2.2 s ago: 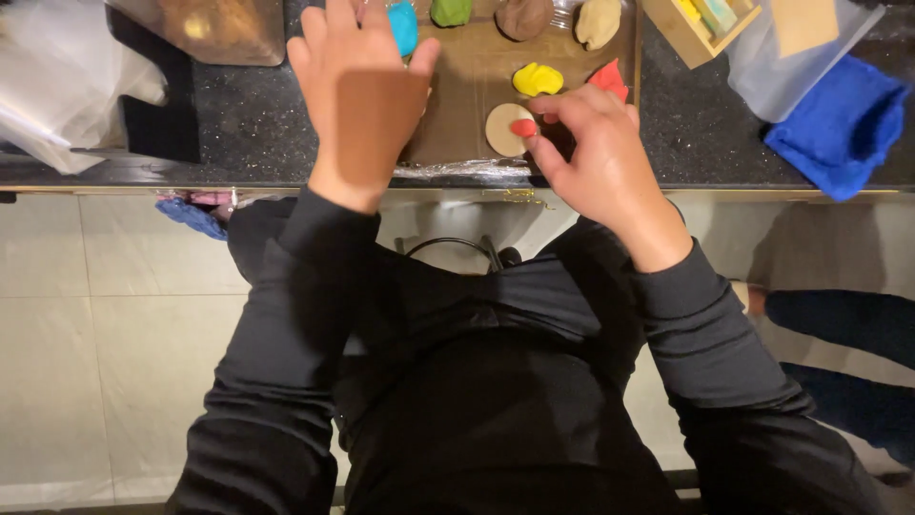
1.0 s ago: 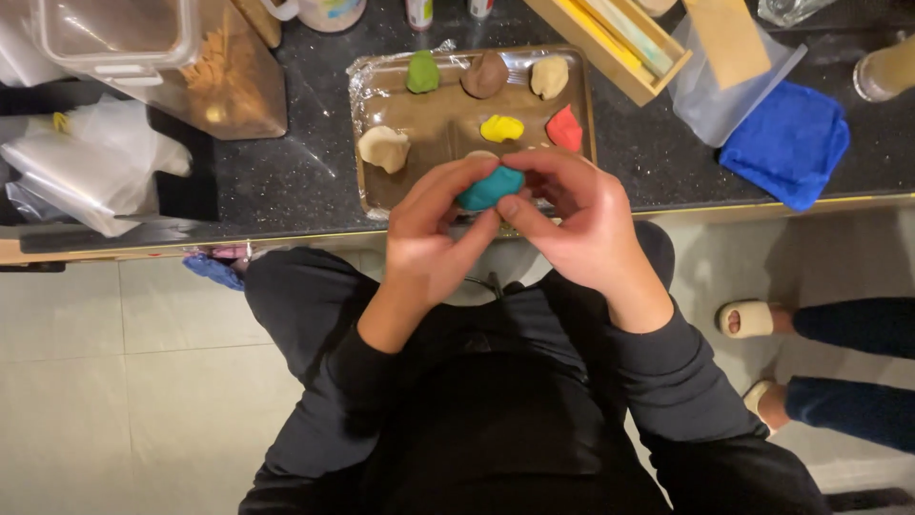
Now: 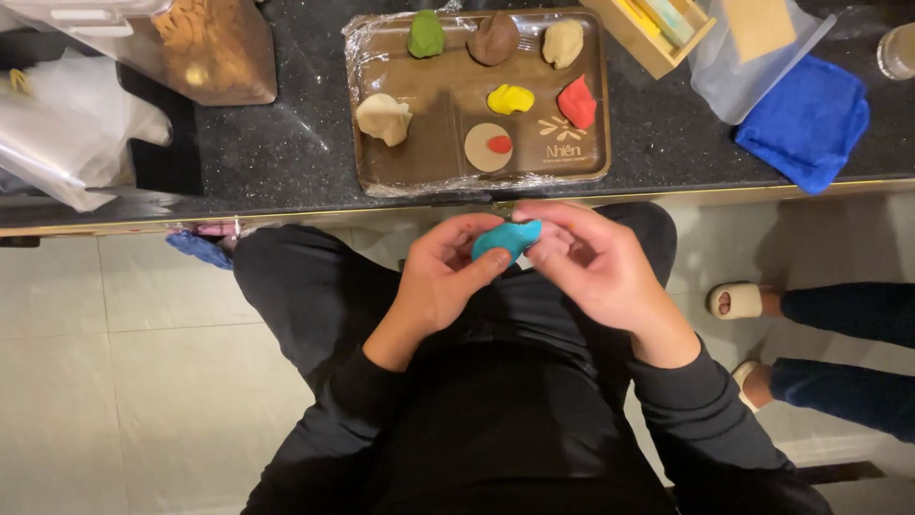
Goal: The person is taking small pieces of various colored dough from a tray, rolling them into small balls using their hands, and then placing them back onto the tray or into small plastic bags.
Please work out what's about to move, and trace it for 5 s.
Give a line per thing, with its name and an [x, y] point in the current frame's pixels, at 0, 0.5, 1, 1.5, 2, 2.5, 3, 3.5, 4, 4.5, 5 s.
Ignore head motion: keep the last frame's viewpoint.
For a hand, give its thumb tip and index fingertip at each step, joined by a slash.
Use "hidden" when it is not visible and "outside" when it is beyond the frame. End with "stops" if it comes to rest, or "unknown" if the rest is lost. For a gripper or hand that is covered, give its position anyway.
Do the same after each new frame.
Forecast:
large blue dough lump: [505, 240] [493, 255] [379, 48] [375, 58] stops
small blue dough piece: hidden [537, 236] [565, 212] [557, 226] [472, 220] [468, 235] [464, 251] [460, 266] [467, 269] [474, 272] [481, 275]
left hand: [508, 258]/[499, 221] [501, 264]/[501, 234] [384, 57]/[379, 30] [419, 69]/[395, 34] [462, 188]/[485, 149] [388, 213]/[435, 148] [455, 213]/[507, 167] [391, 177]/[476, 125] [394, 182]/[493, 136] [417, 346]/[419, 211] [408, 186]/[498, 139]
right hand: [533, 246]/[524, 209] [534, 232]/[527, 221] [580, 207]/[559, 179] [575, 232]/[553, 224] [479, 245]/[476, 225] [376, 370]/[351, 220] [453, 257]/[430, 150] [566, 290]/[545, 244] [416, 316]/[411, 194] [414, 362]/[398, 245] [503, 345]/[510, 267]

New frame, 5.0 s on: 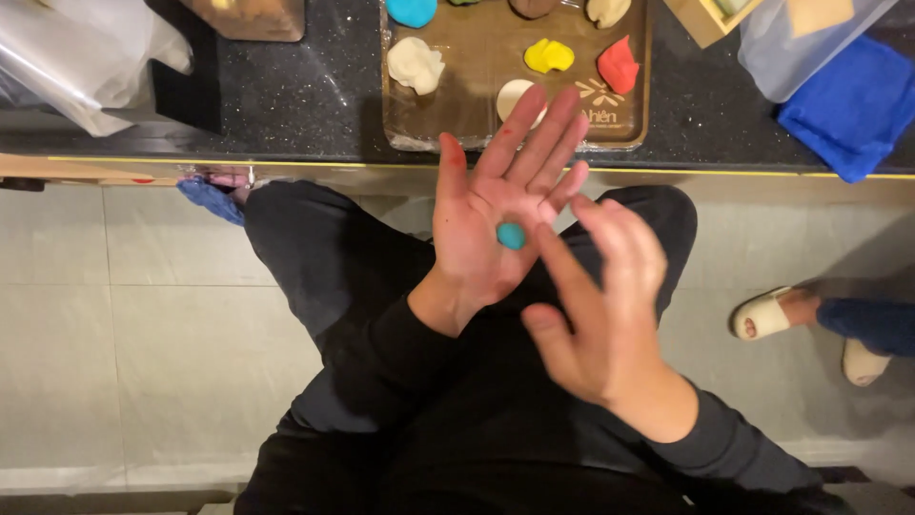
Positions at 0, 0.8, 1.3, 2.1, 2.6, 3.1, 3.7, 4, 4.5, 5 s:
small blue dough piece: [510, 235] [499, 244] [506, 244] [537, 243] [541, 237] [497, 213] [426, 213] [430, 208] [393, 206] hidden
left hand: [444, 135]/[541, 92] [423, 138]/[525, 87] [430, 141]/[535, 92] [535, 233]/[542, 205] [539, 254]/[540, 218] [498, 223]/[501, 195] [422, 213]/[428, 195] [427, 212]/[430, 193] [369, 174]/[448, 123] [399, 169]/[416, 139]
right hand: [533, 304]/[544, 227] [510, 310]/[511, 227] [533, 265]/[536, 233] [529, 253]/[537, 220] [549, 242]/[552, 228] [597, 163]/[596, 157] [433, 9]/outside [413, 1]/outside [389, 236]/[353, 144] [415, 352]/[390, 274]

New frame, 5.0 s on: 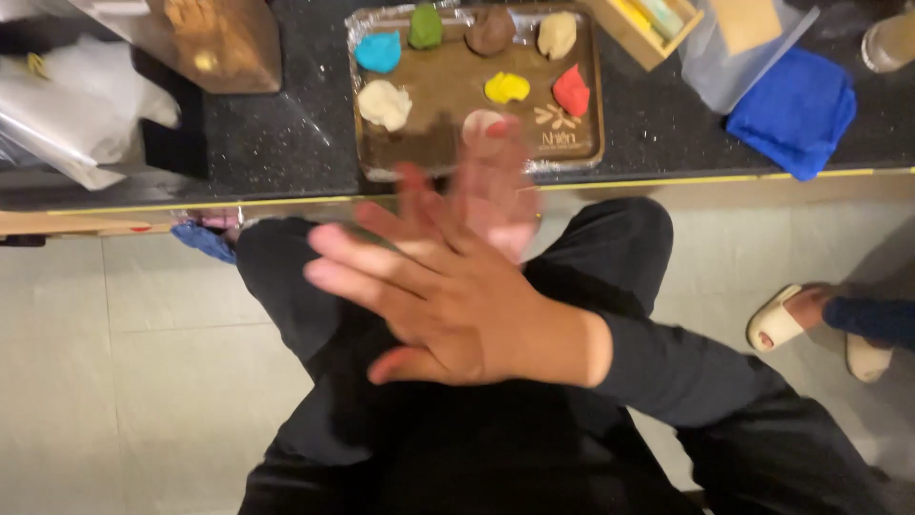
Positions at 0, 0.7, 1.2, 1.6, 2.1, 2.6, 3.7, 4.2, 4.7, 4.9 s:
small blue dough piece: hidden hidden [472, 255] [460, 260] [473, 251] [470, 255] [502, 111] [488, 117] stops
left hand: [369, 198]/[376, 170] [419, 219]/[475, 140] [409, 161]/[490, 115] [372, 176]/[455, 107] [366, 176]/[450, 103] [383, 162]/[473, 109] [466, 166]/[463, 144] [475, 144]/[472, 116] [479, 141]/[477, 126] [480, 144]/[477, 128]
right hand: [384, 361]/[366, 294] [383, 325]/[349, 194] [561, 228]/[544, 242] [459, 336]/[472, 253] [455, 329]/[452, 259] [514, 275]/[506, 237] [505, 118]/[510, 104] [500, 113]/[490, 106] [503, 115]/[487, 104] [501, 112]/[491, 114]

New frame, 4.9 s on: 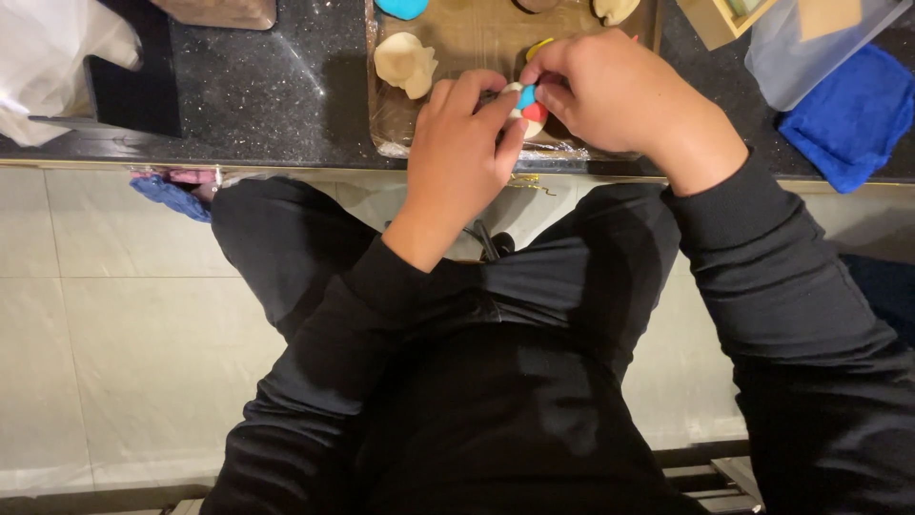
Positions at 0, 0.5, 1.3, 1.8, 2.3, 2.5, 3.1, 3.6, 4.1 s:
yellow dough lump: [538, 49] [538, 49] [552, 53] [578, 38] [603, 63] [605, 60] [625, 65] [577, 50] [597, 46]
small yellow dough piece: hidden hidden hidden hidden hidden [676, 54] [669, 66] [688, 68] [632, 121]
left hand: [518, 124]/[515, 103] [520, 123]/[519, 100] [525, 120]/[518, 73] [588, 50]/[591, 10] [608, 65]/[602, 55] [611, 72]/[616, 56] [634, 78]/[656, 51] [574, 58]/[582, 42] [594, 65]/[610, 44]
right hand: [547, 88]/[532, 86] [549, 124]/[553, 115] [568, 74]/[571, 41] [612, 48]/[605, 15] [637, 64]/[632, 55] [672, 62]/[670, 39] [656, 72]/[663, 45] [704, 65]/[705, 55] [654, 134]/[643, 102]

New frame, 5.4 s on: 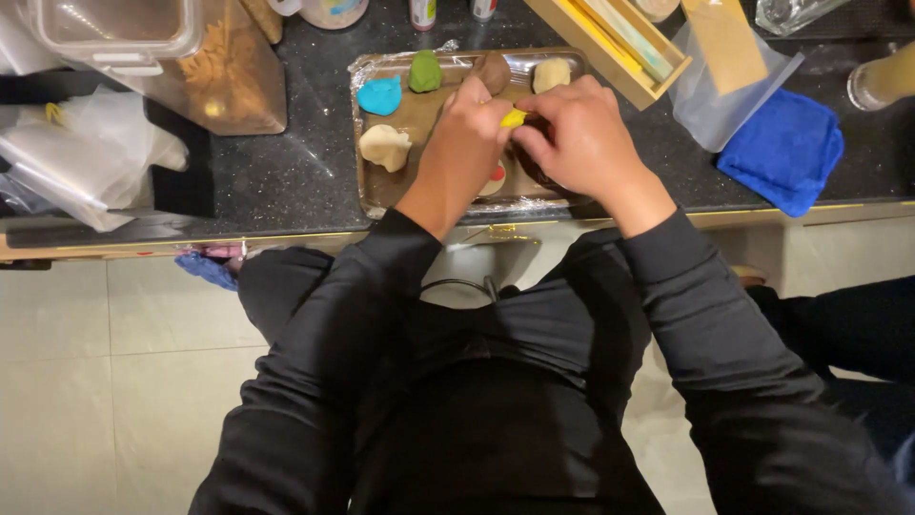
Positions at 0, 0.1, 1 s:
left hand: [497, 124]/[494, 131] [500, 125]/[498, 129] [500, 125]/[510, 105]
right hand: [523, 128]/[518, 111] [517, 129]/[523, 114] [559, 129]/[555, 120]

